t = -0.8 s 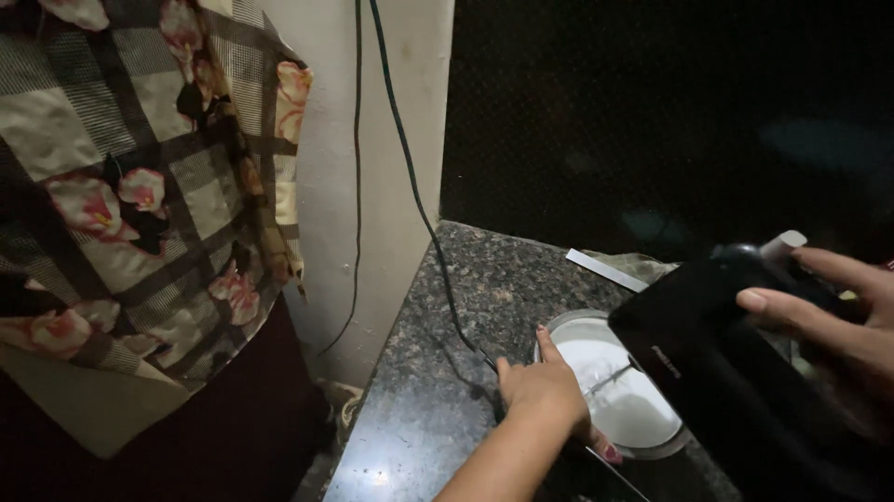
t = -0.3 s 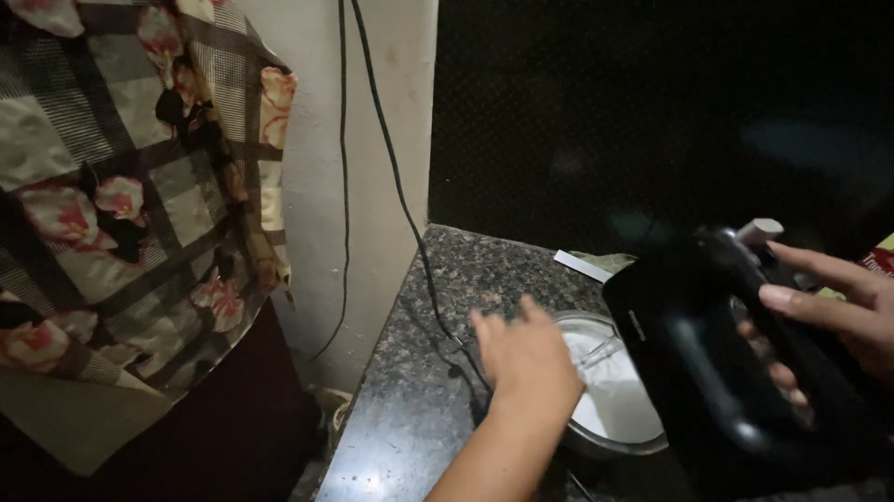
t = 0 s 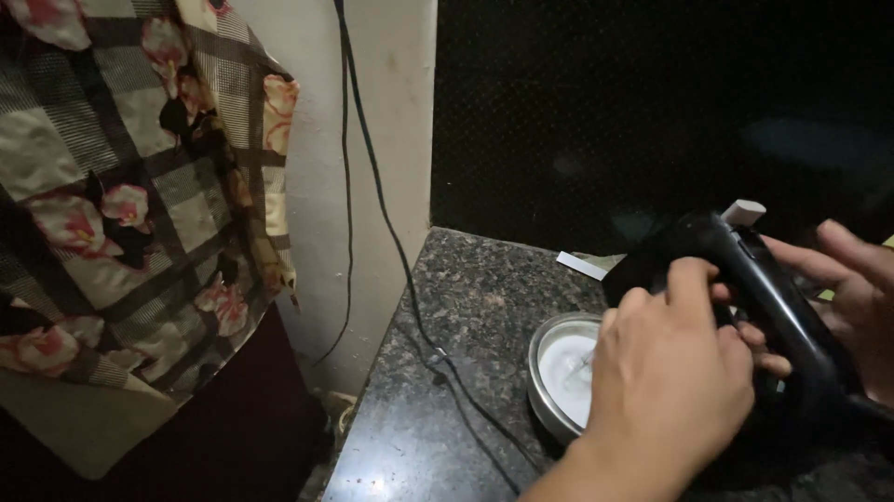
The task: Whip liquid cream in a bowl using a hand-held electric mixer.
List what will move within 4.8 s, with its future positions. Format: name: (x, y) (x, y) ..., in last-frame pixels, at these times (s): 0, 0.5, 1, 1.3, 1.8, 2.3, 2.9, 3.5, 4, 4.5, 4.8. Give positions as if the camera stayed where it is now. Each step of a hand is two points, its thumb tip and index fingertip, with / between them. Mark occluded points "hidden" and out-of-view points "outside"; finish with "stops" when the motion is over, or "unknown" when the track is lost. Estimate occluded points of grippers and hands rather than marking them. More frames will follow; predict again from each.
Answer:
black electric hand mixer: (740, 335) (727, 324) (667, 328) (648, 317) (628, 317) (647, 341) (700, 343) (654, 326) (686, 357) (695, 336) (656, 320)
left hand: (726, 337)/(694, 284) (799, 321)/(726, 255) (610, 200)/(687, 241) (564, 175)/(673, 231) (533, 178)/(649, 235) (556, 195)/(669, 255) (619, 227)/(715, 264) (576, 212)/(662, 248) (606, 222)/(695, 269) (625, 225)/(696, 252) (576, 226)/(657, 244)
right hand: (818, 236)/(750, 252) (869, 227)/(736, 257) (711, 379)/(698, 369) (677, 406)/(655, 399) (665, 411)/(656, 405) (672, 407)/(659, 404) (670, 426)/(665, 414) (671, 422)/(668, 418) (674, 421)/(672, 413) (667, 419)/(669, 415) (667, 417)/(666, 413)

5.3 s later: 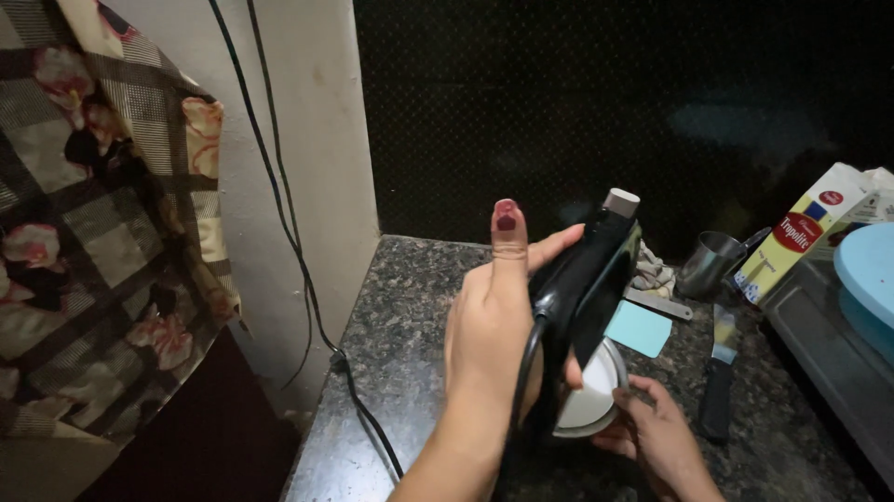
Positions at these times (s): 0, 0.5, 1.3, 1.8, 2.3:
black electric hand mixer: (580, 318) (621, 320) (571, 302) (603, 318) (626, 317)
left hand: (494, 207)/(581, 234) (542, 227)/(620, 245) (496, 216)/(574, 232) (525, 222)/(593, 245) (548, 225)/(624, 249)

